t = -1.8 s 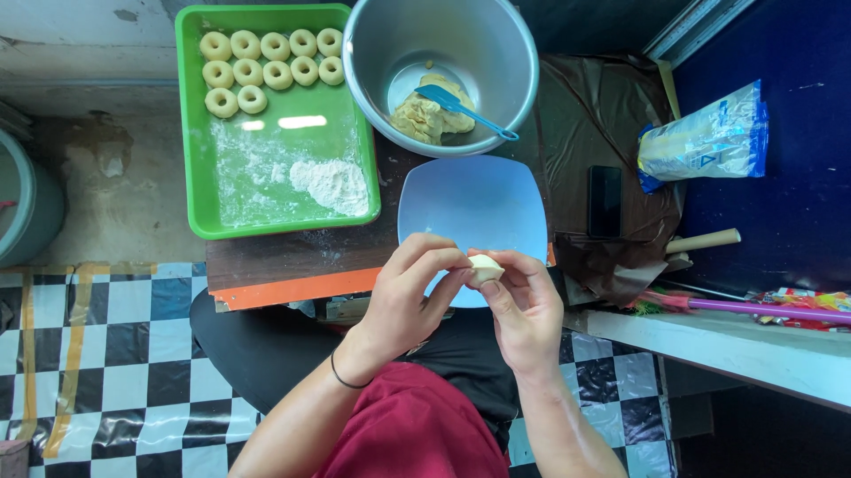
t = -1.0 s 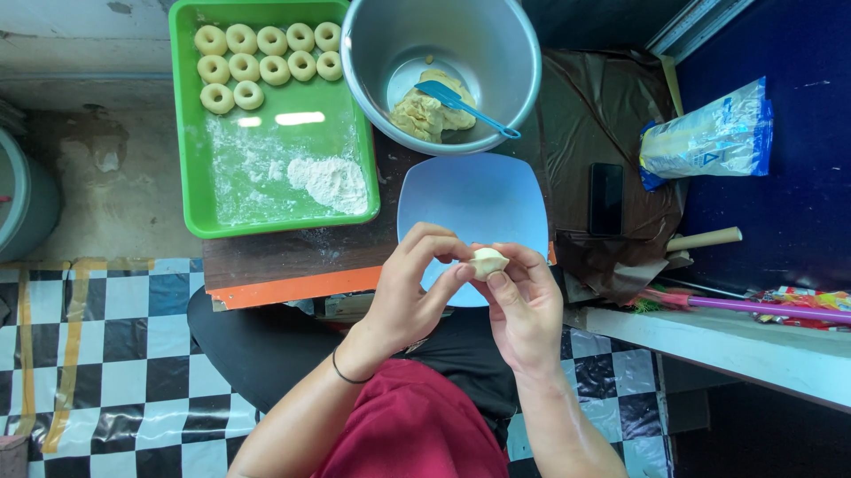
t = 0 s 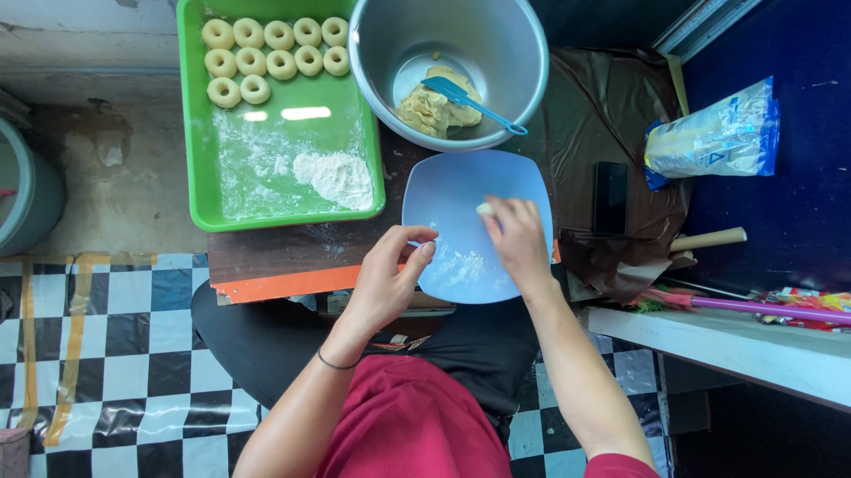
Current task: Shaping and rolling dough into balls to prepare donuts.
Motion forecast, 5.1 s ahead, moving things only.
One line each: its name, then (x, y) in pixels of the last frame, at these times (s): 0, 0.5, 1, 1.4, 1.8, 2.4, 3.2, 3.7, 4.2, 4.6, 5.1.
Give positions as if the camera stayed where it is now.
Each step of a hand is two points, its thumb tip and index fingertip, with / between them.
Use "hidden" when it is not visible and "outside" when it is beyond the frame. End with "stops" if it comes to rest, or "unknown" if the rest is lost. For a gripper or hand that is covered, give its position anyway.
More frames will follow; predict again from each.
left hand: (431, 247)/(435, 234) (439, 252)/(444, 238) (445, 252)/(450, 242) (448, 255)/(453, 245) (441, 253)/(444, 242) (406, 238)/(397, 215) (405, 240)/(402, 212) (406, 237)/(401, 216) stops
right hand: (480, 214)/(484, 198) (470, 222)/(470, 195) (471, 219)/(468, 200) (473, 222)/(475, 202) (473, 224)/(483, 192) (479, 219)/(490, 189) (478, 219)/(470, 195) (505, 207)/(518, 176) (475, 219)/(474, 200) (463, 227)/(453, 211) (498, 208)/(521, 176)

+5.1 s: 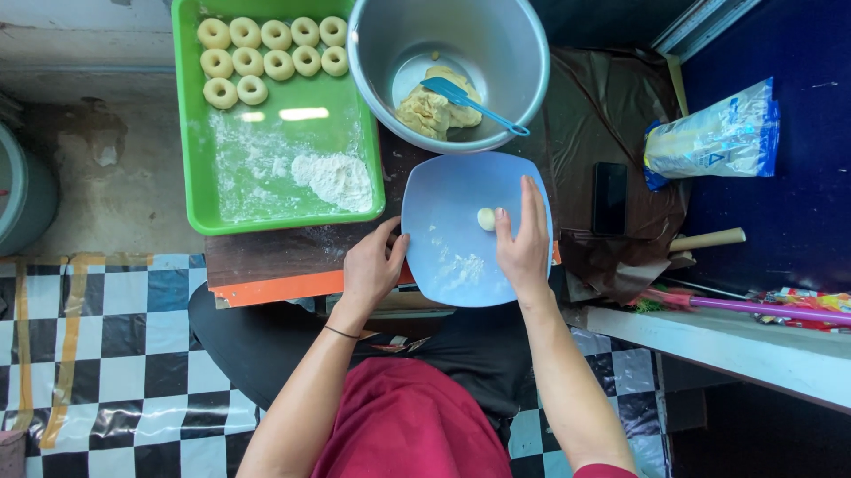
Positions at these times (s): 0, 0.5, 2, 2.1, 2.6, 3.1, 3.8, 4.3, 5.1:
small pale dough ball: (488, 219) (472, 254) hidden hidden hidden hidden hidden hidden hidden
left hand: (405, 239)/(399, 220) (451, 266)/(455, 233) (419, 235)/(490, 223) (400, 216)/(458, 189) (439, 258)/(512, 246) (406, 250)/(386, 224) (408, 247)/(400, 232) stops
right hand: (499, 209)/(521, 176) (459, 273)/(505, 204) (392, 321)/(406, 228) (385, 353)/(388, 254) (389, 297)/(420, 221) (494, 203)/(501, 182) (453, 241)/(448, 217) (458, 245)/(449, 222) (446, 222)/(444, 194)

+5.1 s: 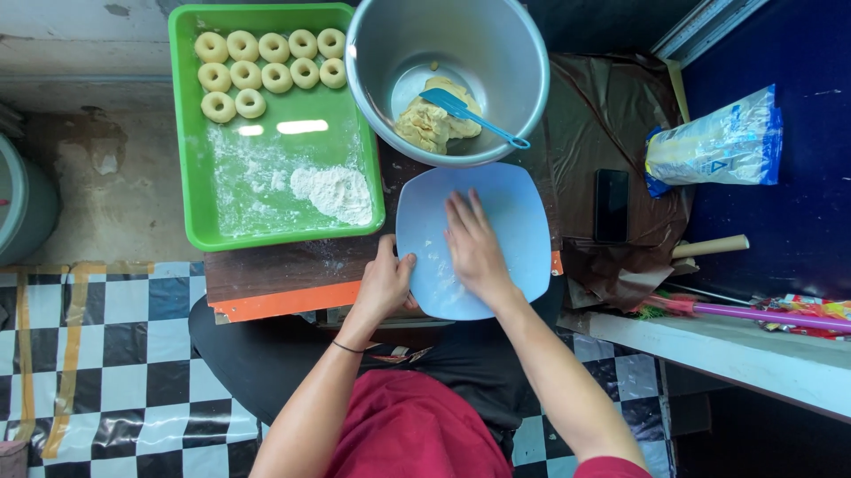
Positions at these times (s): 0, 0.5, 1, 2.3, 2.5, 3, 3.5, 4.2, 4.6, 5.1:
small pale dough ball: hidden hidden hidden hidden (494, 214) (492, 215) (470, 215) (482, 217) stops
right hand: (445, 231)/(442, 202) (438, 234)/(434, 207) (441, 239)/(437, 213) (459, 238)/(464, 204) (505, 217)/(516, 186) (484, 227)/(494, 196) (445, 255)/(447, 224) (490, 209)/(489, 188) (482, 209)/(478, 193) (473, 221)/(469, 205)

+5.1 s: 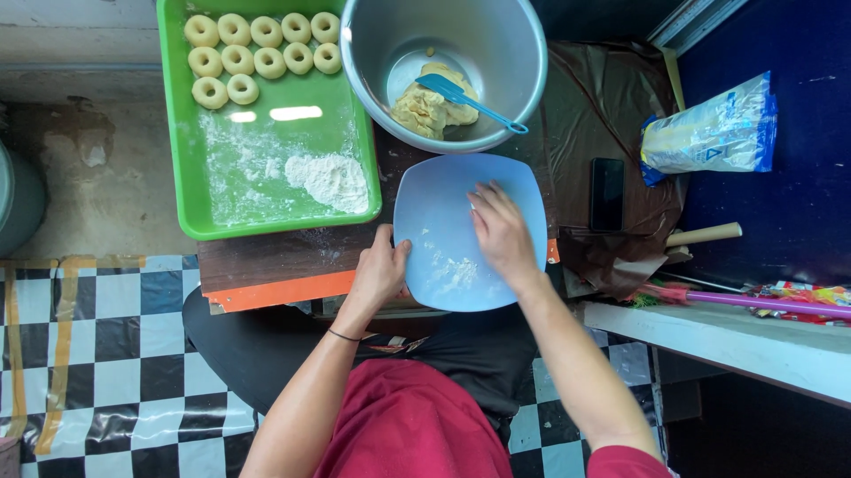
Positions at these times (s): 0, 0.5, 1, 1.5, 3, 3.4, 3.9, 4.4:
right hand: (470, 210)/(465, 194) (462, 212)/(459, 188) (455, 229)/(447, 207) (458, 236)/(447, 218) (476, 208)/(481, 185) (469, 227)/(462, 211) (471, 227)/(465, 205) (471, 219)/(470, 197)

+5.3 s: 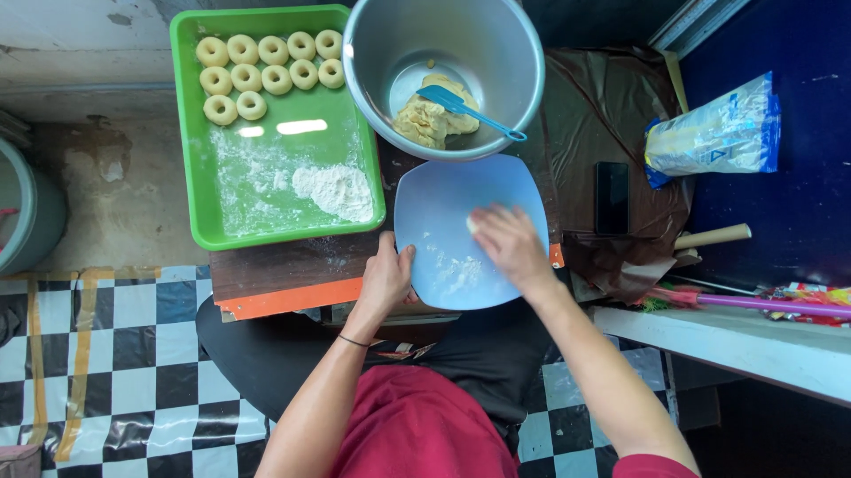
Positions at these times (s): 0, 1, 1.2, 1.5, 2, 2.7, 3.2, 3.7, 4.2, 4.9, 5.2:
right hand: (472, 232)/(466, 218) (475, 234)/(471, 211) (461, 205)/(458, 184) (471, 234)/(463, 215) (469, 232)/(466, 211) (453, 207)/(450, 183) (448, 207)/(448, 186) (464, 198)/(462, 179) (470, 199)/(468, 179) (448, 255)/(443, 235) (451, 206)/(450, 189)

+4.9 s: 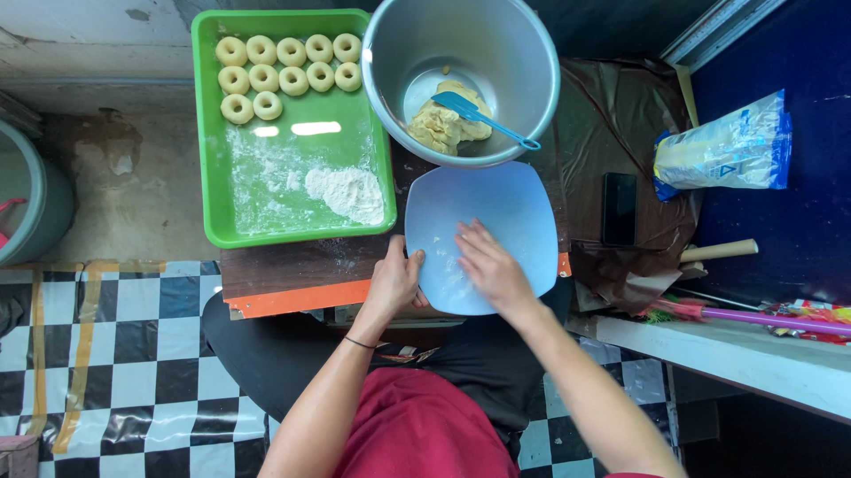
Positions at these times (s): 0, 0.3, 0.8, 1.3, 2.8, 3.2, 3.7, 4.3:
right hand: (456, 257)/(451, 237) (460, 209)/(460, 191) (465, 203)/(464, 186) (471, 206)/(471, 186) (463, 215)/(459, 196) (490, 201)/(487, 186) (479, 208)/(474, 193) (460, 238)/(453, 220)

